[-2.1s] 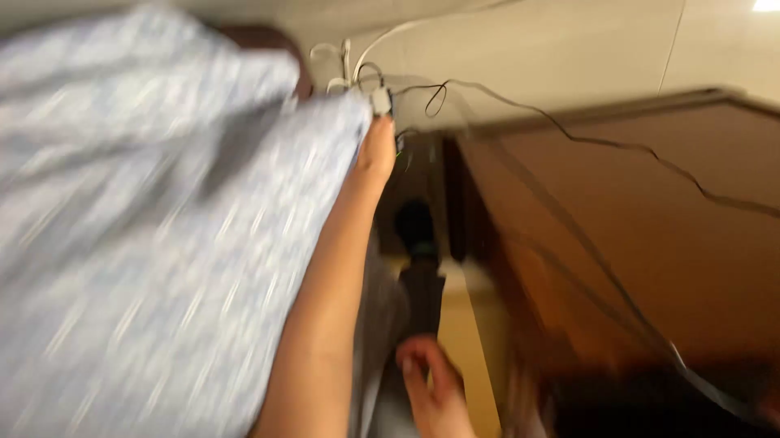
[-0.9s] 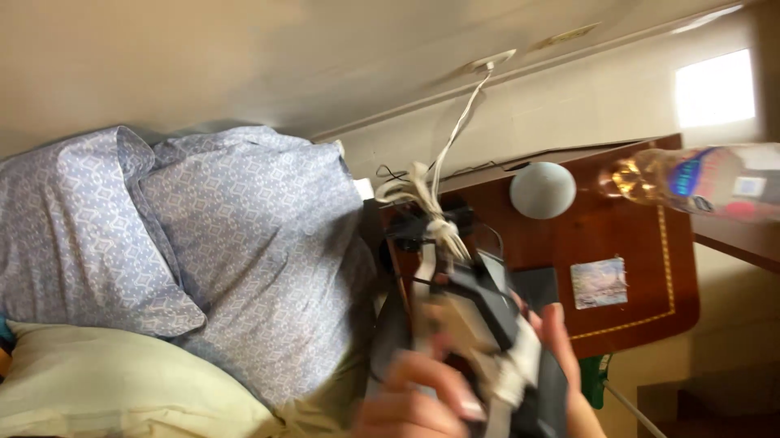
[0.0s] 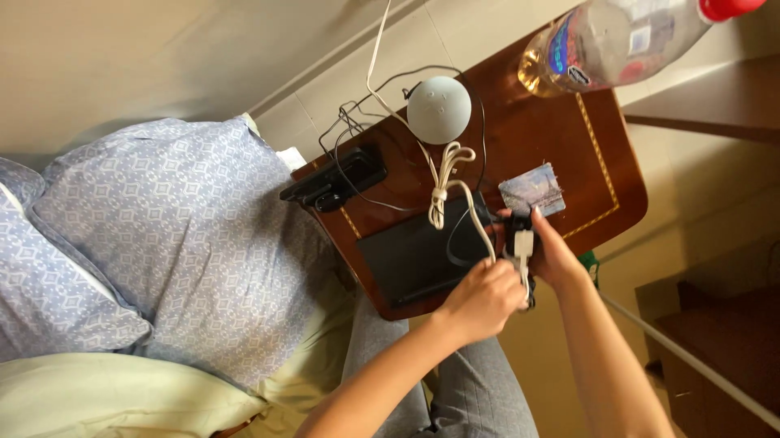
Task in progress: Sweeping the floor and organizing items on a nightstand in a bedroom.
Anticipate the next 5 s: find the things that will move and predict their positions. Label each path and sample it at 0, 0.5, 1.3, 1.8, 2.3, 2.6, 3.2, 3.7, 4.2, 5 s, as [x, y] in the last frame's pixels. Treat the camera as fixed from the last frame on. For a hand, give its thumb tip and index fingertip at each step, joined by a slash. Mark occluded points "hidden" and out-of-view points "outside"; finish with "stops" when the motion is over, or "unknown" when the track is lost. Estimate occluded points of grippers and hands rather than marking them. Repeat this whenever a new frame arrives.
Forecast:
power strip with plugs and white cord: [520, 253] [532, 227] [519, 217] stops
thin black cable: [351, 122] [351, 122] [363, 104] [337, 103] [333, 158] [387, 176] [404, 204] [401, 192] [476, 231] [390, 267]
black phone: [331, 176] [331, 176] [331, 176] [331, 176] [326, 159] [329, 162] [320, 166] [320, 166] [320, 166] [324, 191]
left hand: [521, 307]/[515, 306] [333, 164]/[339, 160] [357, 149]/[360, 141] [327, 117]/[334, 115] [331, 173]/[323, 150] [329, 167]/[324, 147] [337, 141]/[339, 135] [396, 329]/[423, 306] [333, 237]/[336, 228] [315, 183]/[325, 161]
right hand: [535, 211]/[501, 214] [538, 197]/[542, 200] [351, 134]/[376, 123] [326, 123]/[320, 114] [339, 191]/[333, 188] [394, 206]/[389, 201] [372, 206]/[364, 219] [412, 205]/[392, 216] [487, 259]/[482, 248] [390, 207]/[363, 184]

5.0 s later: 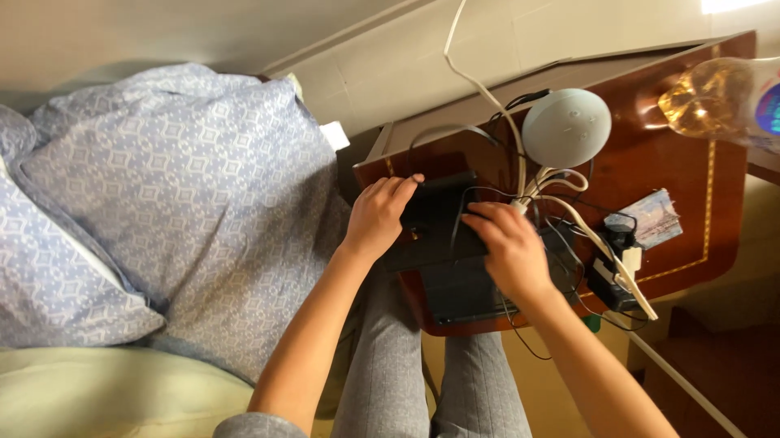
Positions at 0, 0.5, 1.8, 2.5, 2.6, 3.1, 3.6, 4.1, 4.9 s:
black phone: [433, 225] [433, 208] [431, 201] [438, 194] [437, 195] [436, 193] [436, 199] stops
small black earbud case: [415, 220] [415, 220] [423, 233] [399, 226] [395, 227] [396, 224] [391, 249] [430, 318] [390, 278]
left hand: [397, 197]/[417, 176] [402, 187]/[404, 176] [388, 219]/[386, 205] [406, 236]/[391, 210] [406, 236]/[392, 209] [405, 232]/[386, 206] [406, 248]/[392, 227] [441, 294]/[454, 282] [406, 253]/[400, 244]
right hand: [491, 245]/[468, 215] [478, 205]/[478, 188] [432, 243]/[432, 218] [424, 232]/[429, 211] [421, 231]/[426, 211] [429, 227]/[440, 206] [414, 247]/[416, 222] [465, 281]/[456, 269] [431, 255]/[424, 231]

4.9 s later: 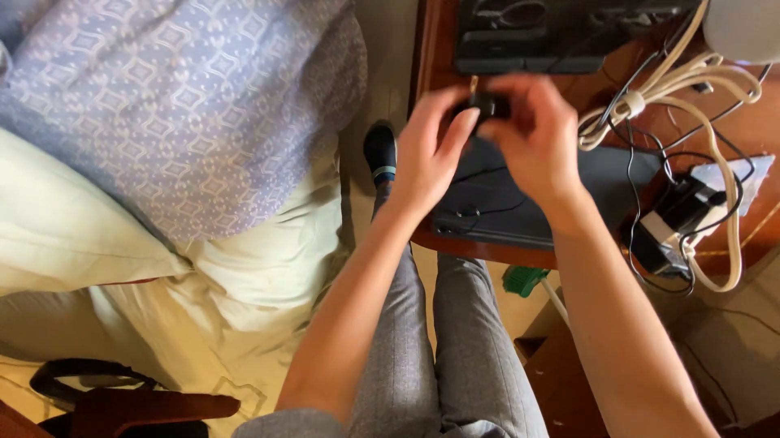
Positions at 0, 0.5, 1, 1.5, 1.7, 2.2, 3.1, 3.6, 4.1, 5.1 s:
small black earbud case: [485, 107] [504, 74] [513, 71] [502, 105] stops
left hand: [469, 110]/[463, 94] [479, 93]/[473, 59] [483, 89]/[468, 72] [457, 105]/[450, 87] [467, 104]/[452, 78] [494, 80]/[467, 27] [448, 122]/[426, 65] [416, 177]/[398, 144] [421, 173]/[402, 141] [383, 261]/[390, 243]
right hand: [483, 135]/[494, 95] [502, 92]/[520, 62] [529, 98]/[545, 79] [542, 134]/[545, 118] [551, 138]/[565, 112] [608, 59]/[615, 62] [598, 134]/[632, 96] [574, 201]/[553, 222] [586, 189]/[577, 193] [484, 338]/[468, 339]

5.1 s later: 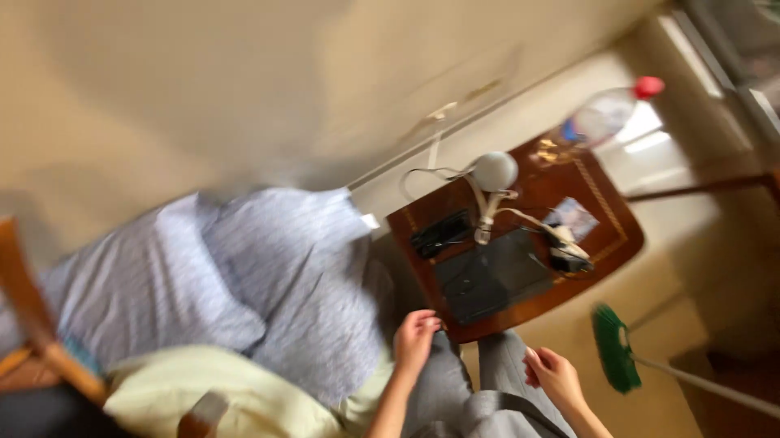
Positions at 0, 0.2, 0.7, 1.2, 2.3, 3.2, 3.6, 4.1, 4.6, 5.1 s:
wooden nightstand: [514, 237] [514, 237] [505, 233] [511, 233] [539, 312] stops
green broom with gray and yellow handle: [719, 389] [719, 389] [719, 389] [719, 389] [719, 389] outside outside outside outside [280, 396]
left hand: [431, 318]/[432, 311] [414, 318]/[415, 313] [425, 333]/[419, 336] [427, 329]/[419, 332] [517, 359]/[499, 347] outside outside outside outside [341, 346]/[338, 340]
right hand: [527, 349]/[524, 360] [534, 333]/[533, 337] [615, 258]/[631, 256] [617, 250]/[617, 246] [740, 393]/[740, 389] outside outside outside outside outside

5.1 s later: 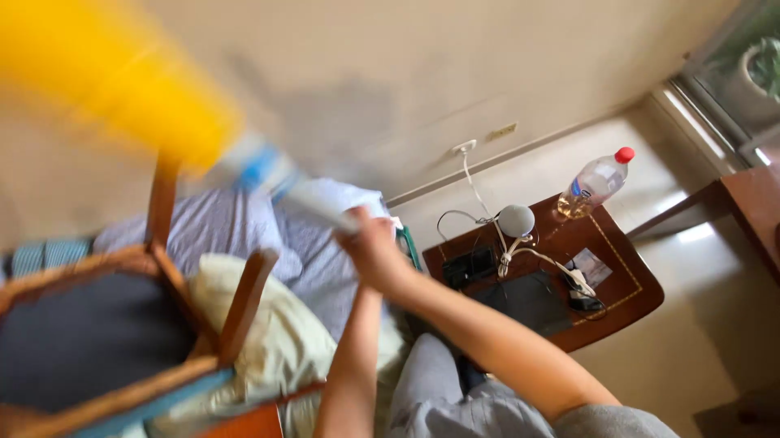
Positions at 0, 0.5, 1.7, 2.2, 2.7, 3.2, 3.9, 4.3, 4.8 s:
green broom with gray and yellow handle: [341, 219] [359, 176] [367, 172] [383, 161] [398, 148] [433, 196] [430, 184] [409, 196] [402, 235]
left hand: [380, 229]/[379, 226] [388, 178]/[386, 179] [389, 178]/[384, 180] [416, 170]/[416, 172] [429, 165]/[425, 164] [453, 222]/[445, 219] [460, 218]/[451, 216] [428, 217]/[419, 221] [419, 256]/[408, 259]
right hand: [339, 237]/[349, 220] [295, 150]/[302, 142] [305, 157]/[313, 157] [321, 131]/[332, 138] [340, 98]/[356, 116] [417, 156]/[413, 172] [417, 187]/[404, 205] [413, 191]/[403, 208] [390, 223]/[387, 246]

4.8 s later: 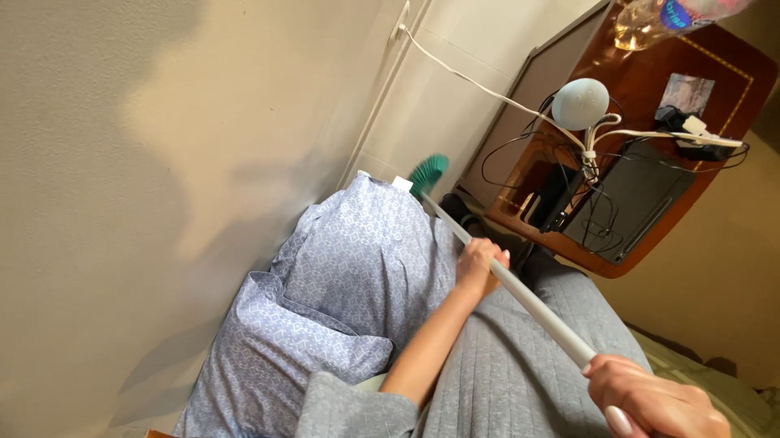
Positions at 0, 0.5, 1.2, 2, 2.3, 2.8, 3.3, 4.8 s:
green broom with gray and yellow handle: [518, 290] [530, 251] [521, 296] [661, 331] [691, 361] [738, 387] outside outside
left hand: [506, 253]/[497, 264] [522, 216]/[511, 222] [509, 255]/[497, 264] [582, 274]/[579, 278] [611, 302]/[602, 305] [635, 330]/[636, 329] [736, 350]/[736, 351] outside
right hand: [605, 393]/[627, 425] [657, 419]/[657, 428] [610, 416]/[622, 434] outside outside outside outside outside

